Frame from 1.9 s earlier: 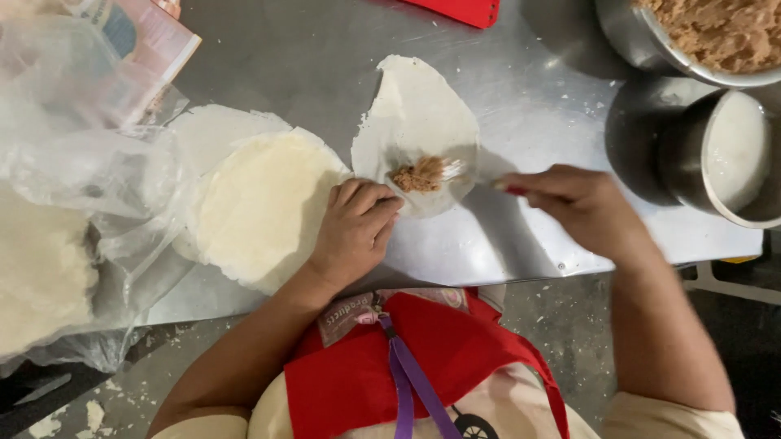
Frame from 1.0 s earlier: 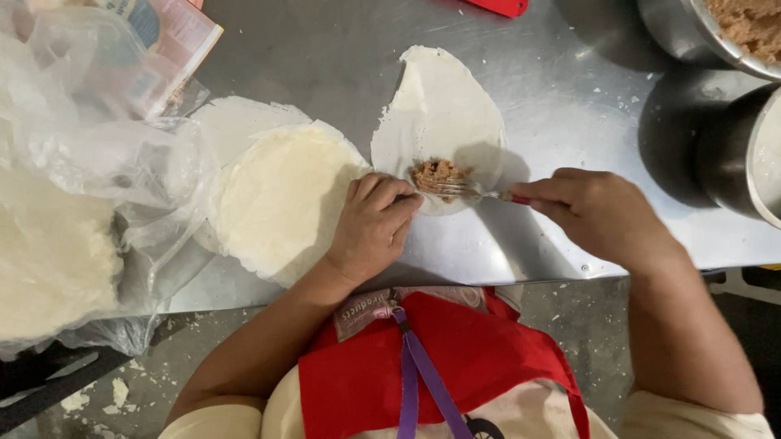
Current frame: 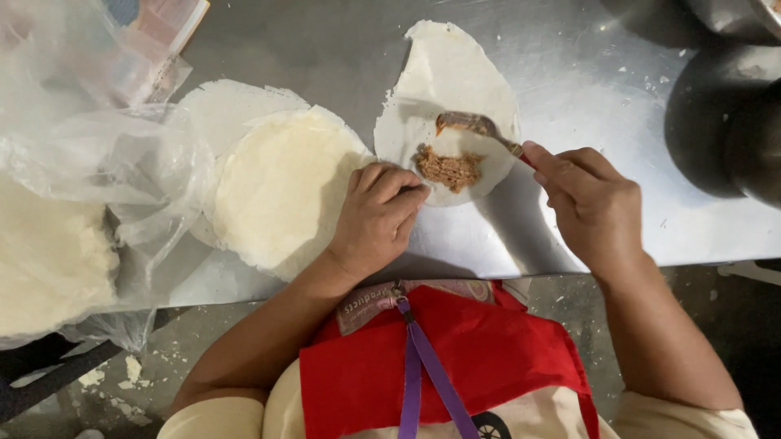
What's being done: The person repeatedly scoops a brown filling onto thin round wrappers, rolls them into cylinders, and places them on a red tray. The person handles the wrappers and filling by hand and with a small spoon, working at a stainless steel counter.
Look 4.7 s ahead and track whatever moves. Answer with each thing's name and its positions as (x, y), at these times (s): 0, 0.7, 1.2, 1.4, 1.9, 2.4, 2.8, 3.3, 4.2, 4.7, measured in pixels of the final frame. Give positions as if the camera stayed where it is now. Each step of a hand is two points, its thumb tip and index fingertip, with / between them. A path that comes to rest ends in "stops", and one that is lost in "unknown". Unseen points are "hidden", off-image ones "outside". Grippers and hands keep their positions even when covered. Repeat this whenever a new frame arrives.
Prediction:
thin torn white wrapper: (447, 115) (447, 115) (450, 136) (455, 134) (451, 138) (444, 161) (451, 154) (438, 159) (466, 169) (456, 162)
left hand: (418, 198)/(424, 197) (423, 204)/(425, 203) (445, 215)/(436, 216) (438, 150)/(437, 152) (430, 136)/(438, 137) (391, 196)/(406, 185) (449, 200)/(458, 190) (422, 252)/(418, 198) (449, 212)/(455, 198) (449, 220)/(459, 205)
right hand: (532, 177)/(527, 170) (555, 190)/(538, 171) unknown

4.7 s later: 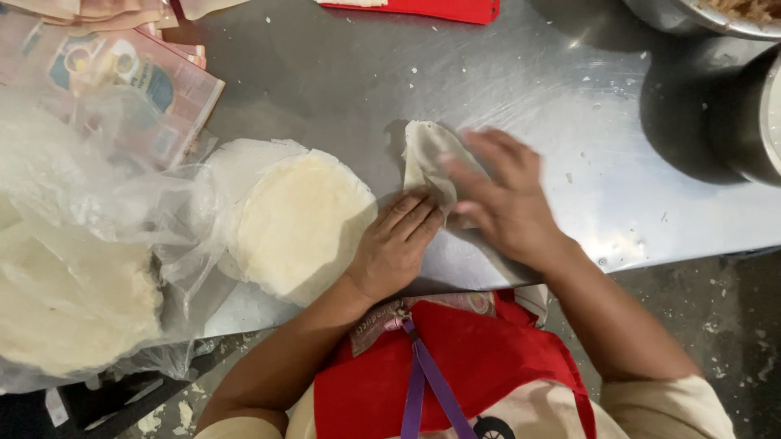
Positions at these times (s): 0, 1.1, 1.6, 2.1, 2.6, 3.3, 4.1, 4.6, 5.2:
thin torn white wrapper: (437, 174) (428, 177) (429, 175) (428, 170) (430, 162) (427, 143) (440, 125) (440, 143) (442, 164)
left hand: (434, 226)/(442, 211) (416, 218)/(414, 202) (423, 201)/(428, 200) (415, 171)/(413, 175) (425, 175)/(428, 167) (393, 113)/(402, 116) (426, 123)/(436, 98) (427, 143)/(436, 123) (435, 164)/(440, 139)
right hand: (458, 199)/(453, 155) (441, 218)/(440, 206) (442, 193)/(448, 184) (444, 170)/(454, 167) (432, 181)/(440, 165) (449, 99)/(449, 104) (609, 138)/(623, 100) (698, 151)/(747, 122) (452, 188)/(456, 168)

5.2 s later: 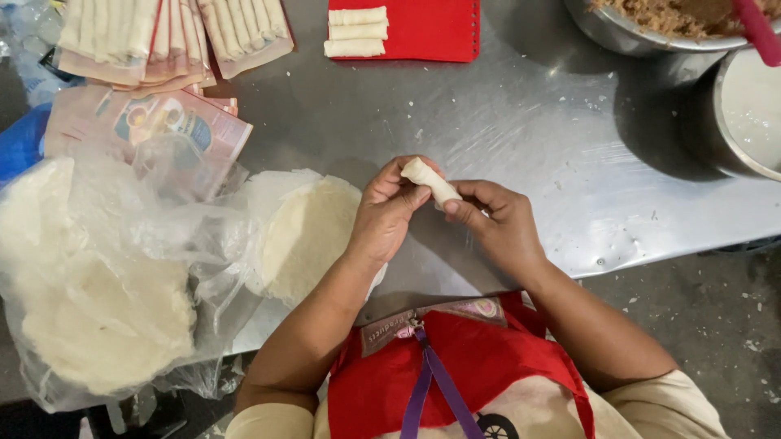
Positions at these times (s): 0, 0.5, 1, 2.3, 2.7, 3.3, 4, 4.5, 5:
thin torn white wrapper: (432, 183) (422, 39) (387, 2) outside stops
thin round white wrapper: hidden hidden hidden (344, 221) (344, 218) (346, 229) (324, 215) (450, 144) (448, 140)
small stack of round cream wrappers: (312, 239) (312, 239) (312, 239) (340, 227) (344, 219) (366, 254) (320, 207) stops
left hand: (427, 184)/(430, 163) (394, 153)/(391, 126) (391, 142)/(394, 116) (313, 248)/(295, 235) (317, 213)/(302, 195) (298, 182)/(300, 178) (307, 163)/(300, 141) (437, 199)/(464, 193) (450, 204)/(463, 197)
right hand: (444, 204)/(446, 187) (430, 50)/(434, 42) outside (386, 256)/(385, 253) (384, 237)/(378, 217) (334, 227)/(337, 186) (356, 188)/(343, 124) (585, 102)/(589, 75) outside

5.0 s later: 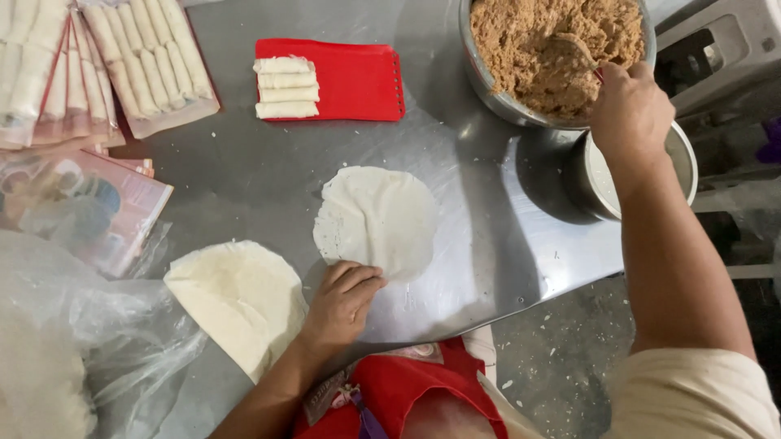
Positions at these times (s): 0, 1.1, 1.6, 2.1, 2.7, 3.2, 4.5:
red-handled metal fork: (597, 69) (419, 253) (396, 249) (411, 248) (412, 236) (387, 256) hidden
portion of brown filling: hidden (366, 249) (364, 248) (371, 248) (363, 266) (357, 263) (368, 277)
left hand: (372, 285)/(385, 278) (352, 275)/(360, 274) (359, 283)/(367, 283) (361, 283)/(368, 284) (324, 282)/(321, 281) (351, 294)/(359, 281) (359, 310)/(353, 313)
right hand: (605, 93)/(603, 80) (447, 257)/(423, 248) (428, 255)/(408, 247) (449, 270)/(427, 255) (448, 258)/(426, 238) (429, 269)/(403, 256) unknown

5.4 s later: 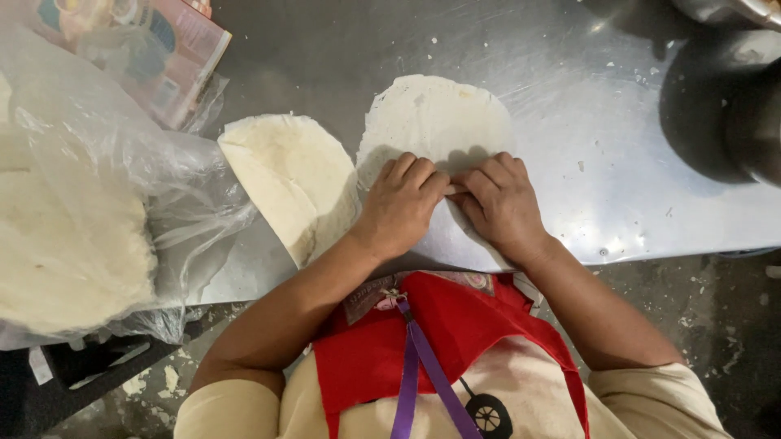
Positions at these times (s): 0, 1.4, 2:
thin round white wrapper: (436, 140) (432, 118) (423, 130)
left hand: (442, 189)/(441, 187) (411, 206)/(413, 208) (411, 165)/(413, 165)
right hand: (453, 196)/(457, 181) outside (484, 168)/(463, 156)

